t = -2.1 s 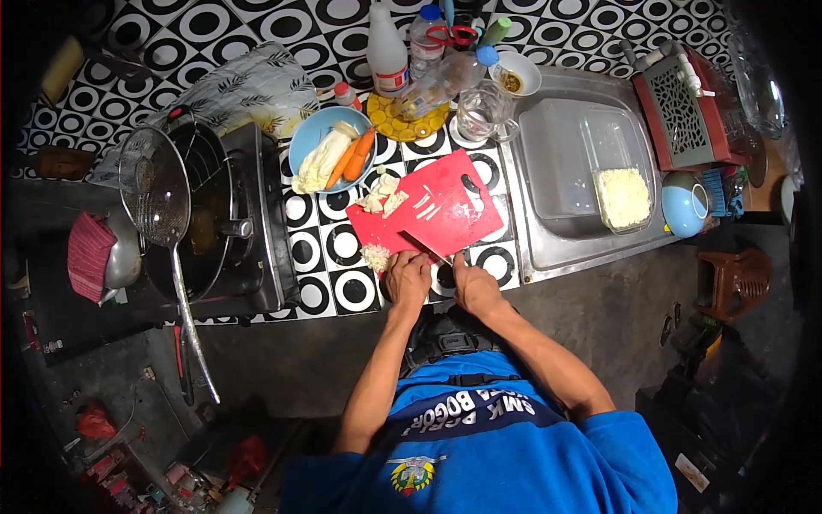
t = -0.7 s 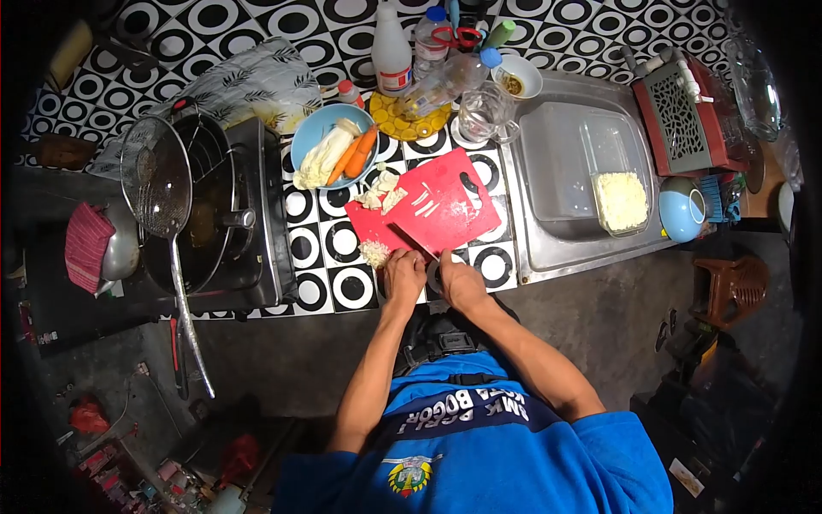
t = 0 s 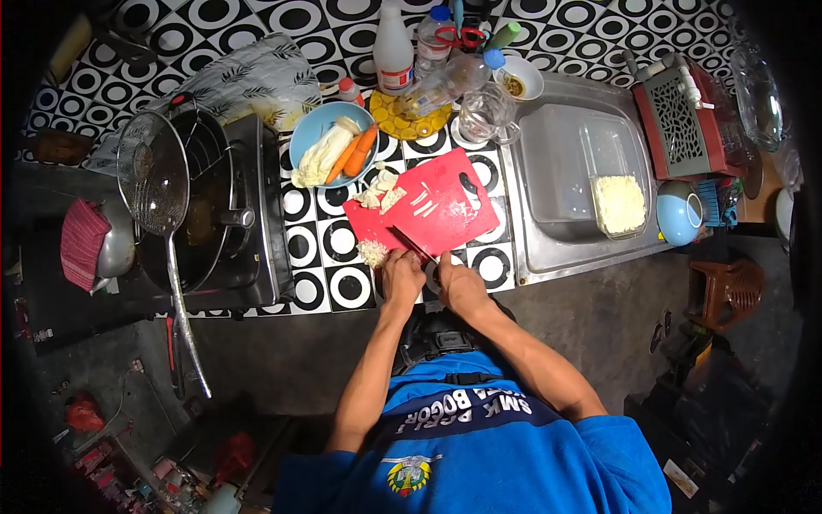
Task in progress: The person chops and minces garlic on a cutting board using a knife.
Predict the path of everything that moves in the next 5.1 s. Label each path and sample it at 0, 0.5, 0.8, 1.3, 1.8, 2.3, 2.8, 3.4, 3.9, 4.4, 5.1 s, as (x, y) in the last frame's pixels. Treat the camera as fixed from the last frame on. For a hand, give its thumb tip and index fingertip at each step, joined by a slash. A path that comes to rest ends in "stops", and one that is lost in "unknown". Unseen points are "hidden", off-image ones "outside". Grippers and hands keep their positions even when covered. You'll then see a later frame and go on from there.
kitchen knife with light blue handle: (420, 249) (419, 250) (416, 244) (418, 249) (409, 244) (407, 238) (410, 238) (396, 241) (402, 261) (471, 226) (461, 248)
left hand: (414, 261)/(414, 258) (415, 259)/(413, 261) (415, 263)/(415, 261) (413, 262)/(413, 261) (412, 263)/(412, 260) (413, 261)/(412, 260) (410, 270)/(410, 261) (389, 300)/(384, 272) (378, 280)/(362, 239) (432, 224)/(425, 211) (439, 250)/(437, 244)
right hand: (446, 282)/(449, 263) (441, 289)/(447, 267) (437, 279)/(443, 258) (437, 287)/(445, 263) (429, 281)/(438, 260) (428, 282)/(435, 256) (430, 282)/(438, 255) (412, 283)/(421, 262) (418, 287)/(420, 278) (487, 256)/(494, 247) (481, 288)/(488, 267)

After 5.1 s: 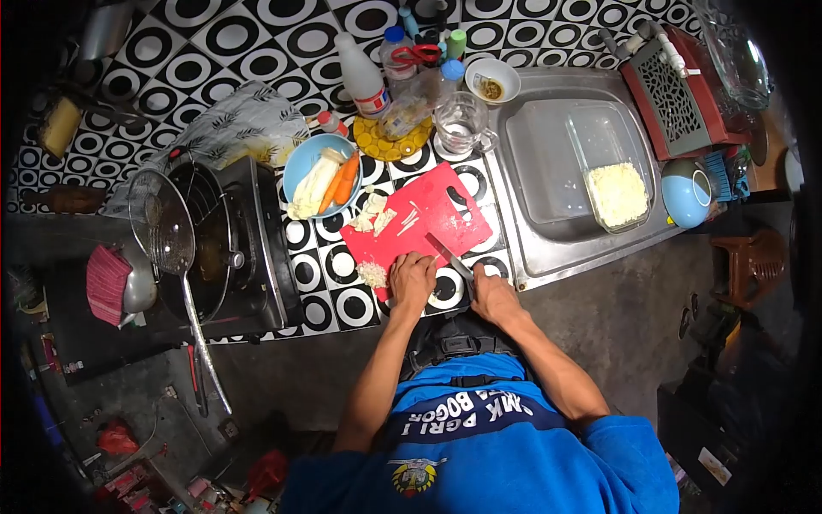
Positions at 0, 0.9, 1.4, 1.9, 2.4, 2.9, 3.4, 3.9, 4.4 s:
kitchen knife with light blue handle: (453, 261) (436, 259) (434, 256) (429, 252) (431, 253) (432, 257) (431, 260) (427, 259) (422, 256)
right hand: (477, 299)/(482, 277) (464, 293)/(466, 273) (463, 297)/(466, 268) (459, 289)/(460, 261) (462, 292)/(462, 266) (460, 295)/(464, 270) (458, 299)/(462, 276) (454, 298)/(457, 274) (450, 289)/(450, 265)

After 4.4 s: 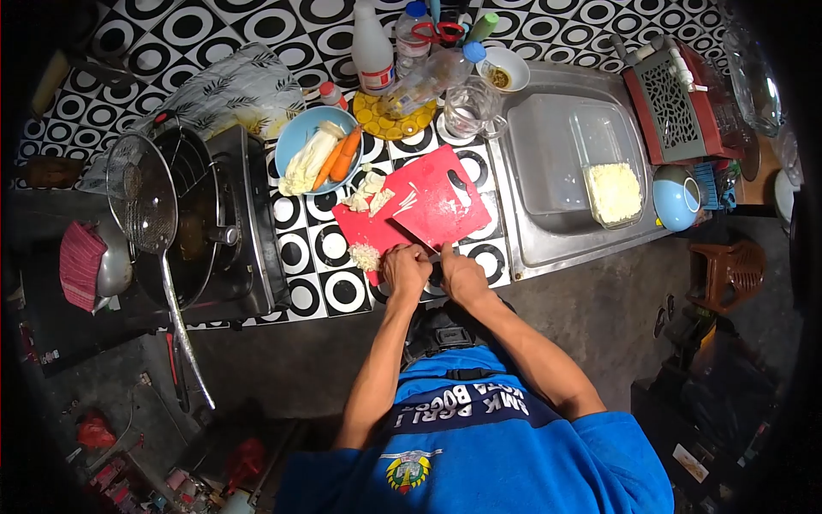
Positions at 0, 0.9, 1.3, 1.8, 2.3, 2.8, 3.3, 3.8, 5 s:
kitchen knife with light blue handle: (420, 240) (415, 237) (415, 238) (414, 235) (420, 238) (418, 242) (411, 239) (408, 233) (404, 233)
right hand: (448, 275)/(449, 250) (445, 276)/(448, 253) (444, 276)/(446, 255) (436, 270)/(442, 252) (442, 281)/(449, 256) (440, 284)/(447, 260) (438, 285)/(444, 256) (432, 267)/(438, 249) (429, 270)/(436, 253)

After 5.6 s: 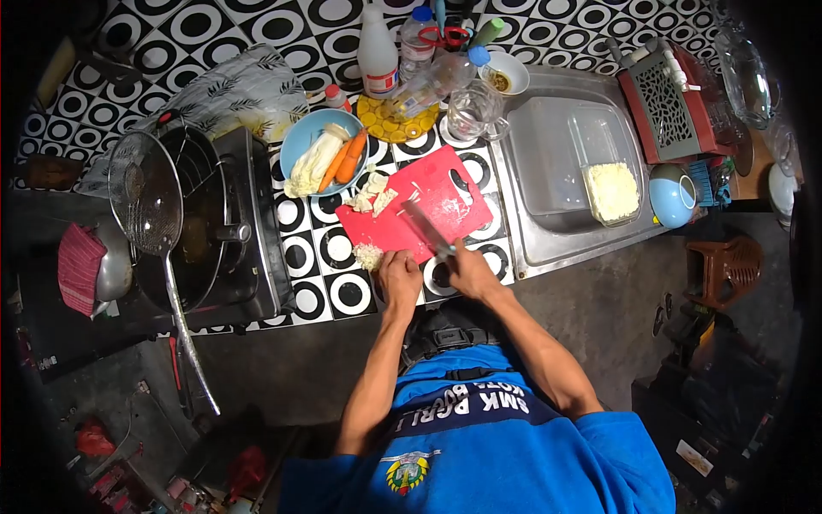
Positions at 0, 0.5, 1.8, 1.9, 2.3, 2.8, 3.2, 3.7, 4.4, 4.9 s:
kitchen knife with light blue handle: (432, 233) (391, 249) (396, 246) (400, 250) (391, 269) (390, 274) (450, 226) (464, 226) (435, 234) (433, 235)
left hand: (407, 259)/(408, 252) (378, 302)/(374, 281) (405, 304)/(395, 261) (403, 298)/(391, 254) (323, 270)/(361, 244) (324, 281)/(364, 263) (392, 248)/(384, 235) (405, 220)/(400, 219) (422, 247)/(420, 246) (425, 249)/(422, 249)
right hand: (451, 272)/(456, 249) (413, 287)/(420, 267) (412, 278)/(422, 266) (414, 278)/(422, 266) (426, 293)/(424, 274) (433, 295)/(428, 274) (469, 258)/(476, 247) (483, 255)/(488, 249) (464, 278)/(470, 248) (459, 278)/(464, 246)

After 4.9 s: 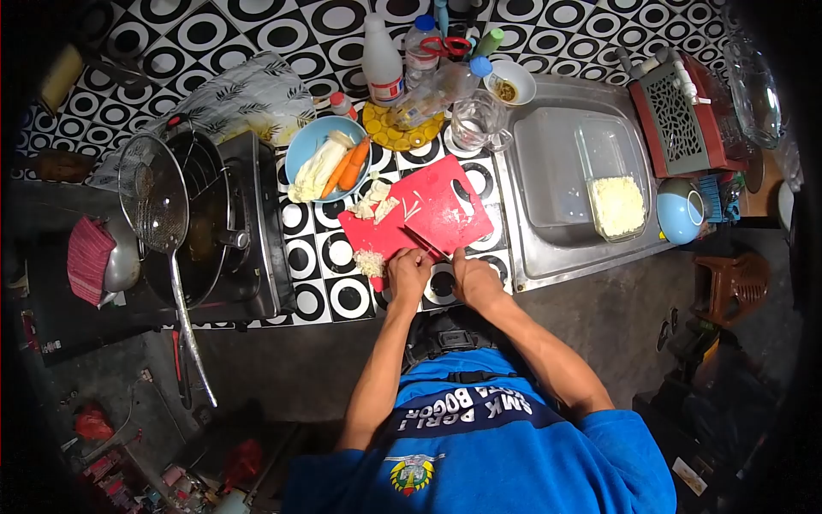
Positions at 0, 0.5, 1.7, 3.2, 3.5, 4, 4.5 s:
kitchen knife with light blue handle: (432, 244) (427, 245) (421, 244) (417, 240) stops
right hand: (456, 289)/(462, 257) (450, 287)/(457, 262) (447, 278)/(449, 259) (443, 281)/(448, 256) (442, 277)/(446, 252) (440, 280)/(444, 254) (438, 272)/(443, 250)

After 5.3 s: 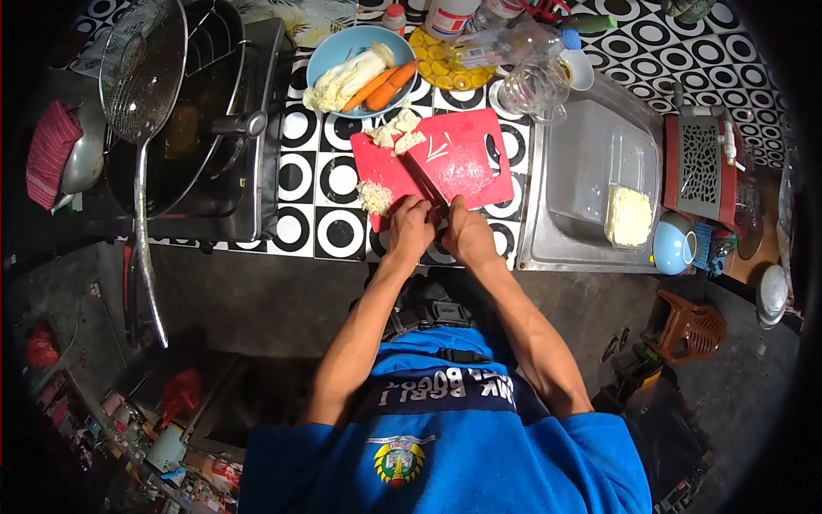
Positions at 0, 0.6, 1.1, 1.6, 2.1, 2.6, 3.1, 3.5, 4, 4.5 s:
kitchen knife with light blue handle: (430, 181) (427, 181) (429, 180) (427, 188) (429, 186) (447, 179) (451, 203) (456, 203) (448, 198) (445, 194)
left hand: (429, 211)/(427, 208) (431, 211)/(427, 210) (429, 211)/(428, 208) (430, 213)/(428, 211) (429, 213)/(427, 211) (430, 214)/(428, 213) (434, 208)/(430, 199) (432, 204)/(430, 189) (432, 205)/(434, 199) (429, 205)/(431, 201)
right hand: (449, 228)/(458, 211) (449, 229)/(459, 206) (447, 228)/(457, 205) (443, 241)/(457, 213) (447, 232)/(455, 215) (455, 233)/(464, 213) (461, 242)/(471, 232) (468, 243)/(477, 232) (457, 253)/(472, 228) (451, 249)/(466, 223)

